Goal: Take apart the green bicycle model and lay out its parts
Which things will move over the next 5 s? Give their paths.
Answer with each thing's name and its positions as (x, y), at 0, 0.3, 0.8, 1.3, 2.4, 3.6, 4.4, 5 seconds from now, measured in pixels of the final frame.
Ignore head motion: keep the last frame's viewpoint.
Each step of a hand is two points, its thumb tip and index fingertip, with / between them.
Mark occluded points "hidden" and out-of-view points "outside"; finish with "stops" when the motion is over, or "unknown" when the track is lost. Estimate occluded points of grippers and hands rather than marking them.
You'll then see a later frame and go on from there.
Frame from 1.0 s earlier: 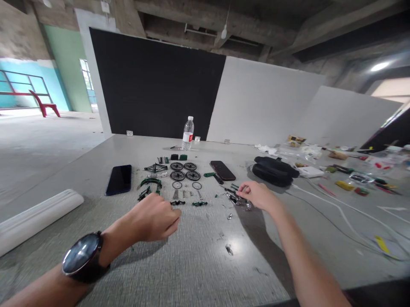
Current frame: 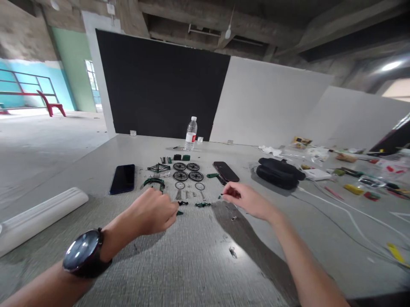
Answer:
small dark model saddle piece: (220, 197) (207, 214) stops
left hand: (173, 210)/(163, 217) (174, 211)/(165, 217) (175, 212)/(166, 219) (177, 216)/(168, 218) (186, 227)/(175, 232) (192, 240)/(187, 243) stops
right hand: (223, 195)/(225, 197) (207, 216)/(208, 216) (209, 215)/(208, 215) (206, 214)/(206, 214) (235, 185)/(234, 189) (207, 188)/(215, 195) (244, 197)/(246, 197) (250, 207)/(254, 206)

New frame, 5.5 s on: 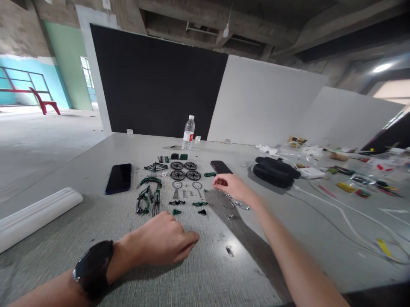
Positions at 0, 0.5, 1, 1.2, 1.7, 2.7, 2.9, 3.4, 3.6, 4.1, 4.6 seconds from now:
tiny green model fitting: (214, 186) (209, 190) (206, 189) stops
right hand: (213, 186)/(214, 188) (211, 189)/(210, 191) (208, 190)/(204, 190) stops

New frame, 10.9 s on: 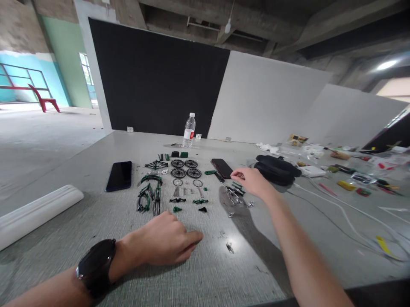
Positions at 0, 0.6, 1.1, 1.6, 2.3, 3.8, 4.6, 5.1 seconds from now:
tiny dark green model fitting: hidden hidden (234, 191) (212, 191) (210, 199) (209, 195) (209, 195) hidden
tiny dark model connector: hidden hidden hidden hidden hidden (235, 187) (220, 178) (210, 194)
right hand: (233, 176)/(231, 179) (234, 194)/(232, 191) (233, 195)/(236, 196) (211, 193)/(213, 195) (212, 201)/(211, 199) (237, 189)/(235, 189) (222, 181)/(221, 182) (211, 195)/(214, 196)

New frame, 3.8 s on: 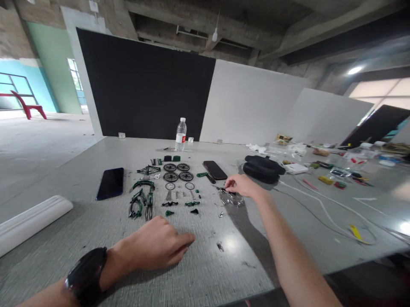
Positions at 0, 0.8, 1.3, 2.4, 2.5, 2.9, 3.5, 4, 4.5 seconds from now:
tiny dark model connector: (225, 188) (211, 180) (201, 196) (200, 196) stops
right hand: (227, 189)/(226, 189) (212, 182)/(212, 184) (202, 197)/(205, 197) (201, 198)/(200, 196) stops

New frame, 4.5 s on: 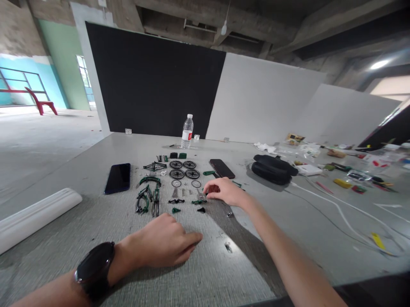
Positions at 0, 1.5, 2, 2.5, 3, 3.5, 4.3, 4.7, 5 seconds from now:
right hand: (206, 197)/(204, 195) (205, 186)/(202, 189) (205, 189)/(201, 192) (205, 188)/(202, 191) (206, 196)/(207, 195) (208, 194)/(208, 193) (228, 189)/(230, 189) (239, 188)/(240, 188) (240, 186)/(240, 186)

